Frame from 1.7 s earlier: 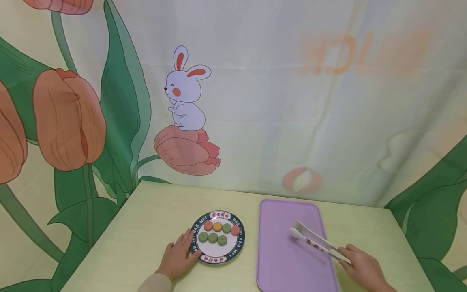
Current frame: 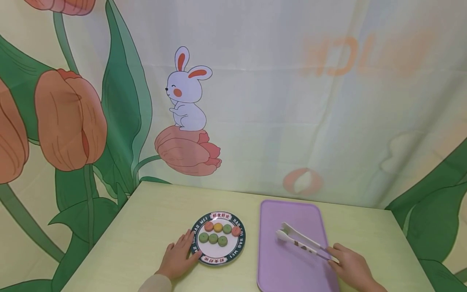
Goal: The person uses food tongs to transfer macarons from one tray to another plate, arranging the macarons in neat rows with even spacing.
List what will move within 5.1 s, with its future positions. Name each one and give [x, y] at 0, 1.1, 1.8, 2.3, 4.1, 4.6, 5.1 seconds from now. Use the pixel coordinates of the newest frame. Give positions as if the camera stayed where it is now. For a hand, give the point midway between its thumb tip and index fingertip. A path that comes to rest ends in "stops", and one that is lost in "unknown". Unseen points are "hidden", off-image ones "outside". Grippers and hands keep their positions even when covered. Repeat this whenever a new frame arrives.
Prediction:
white food tongs: [309, 244] [300, 245] [293, 244] [288, 244] [269, 246] [265, 246] [262, 246]
green macaron: [283, 230] [275, 233] [270, 233] [264, 233] [245, 237] [241, 238] [239, 239]
right hand: [311, 244] [304, 243] [298, 244] [294, 244] [277, 242] [274, 242] [271, 242]

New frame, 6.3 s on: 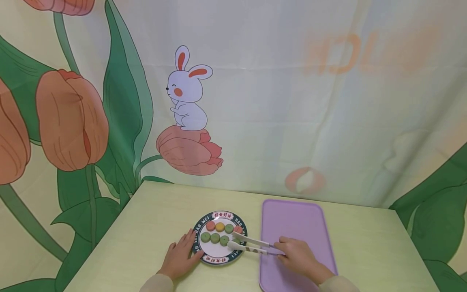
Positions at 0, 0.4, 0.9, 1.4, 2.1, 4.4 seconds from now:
white food tongs: [257, 246] [256, 246] [255, 246] [255, 246] [259, 246] [287, 247]
right hand: [268, 241] [267, 240] [266, 240] [265, 240] [269, 240] [291, 245]

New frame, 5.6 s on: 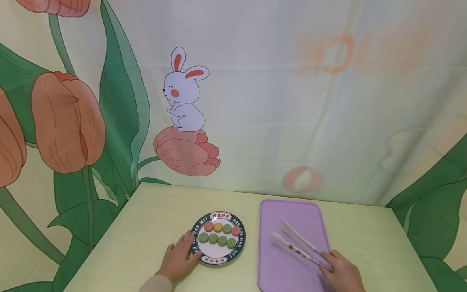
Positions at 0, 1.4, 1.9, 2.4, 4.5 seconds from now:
white food tongs: [302, 247] [318, 247] [322, 246] [323, 246] [341, 245]
right hand: [306, 248] [318, 248] [321, 249] [323, 249] [337, 251]

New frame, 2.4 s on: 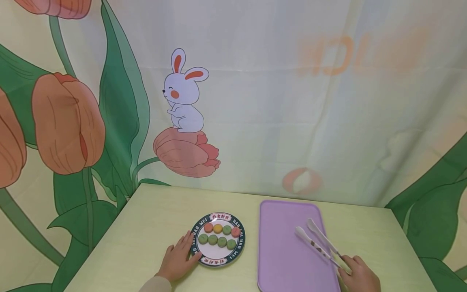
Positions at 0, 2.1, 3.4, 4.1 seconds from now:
white food tongs: [323, 247] [341, 246] [350, 245] hidden
right hand: [323, 250] [336, 252] [343, 251] unknown

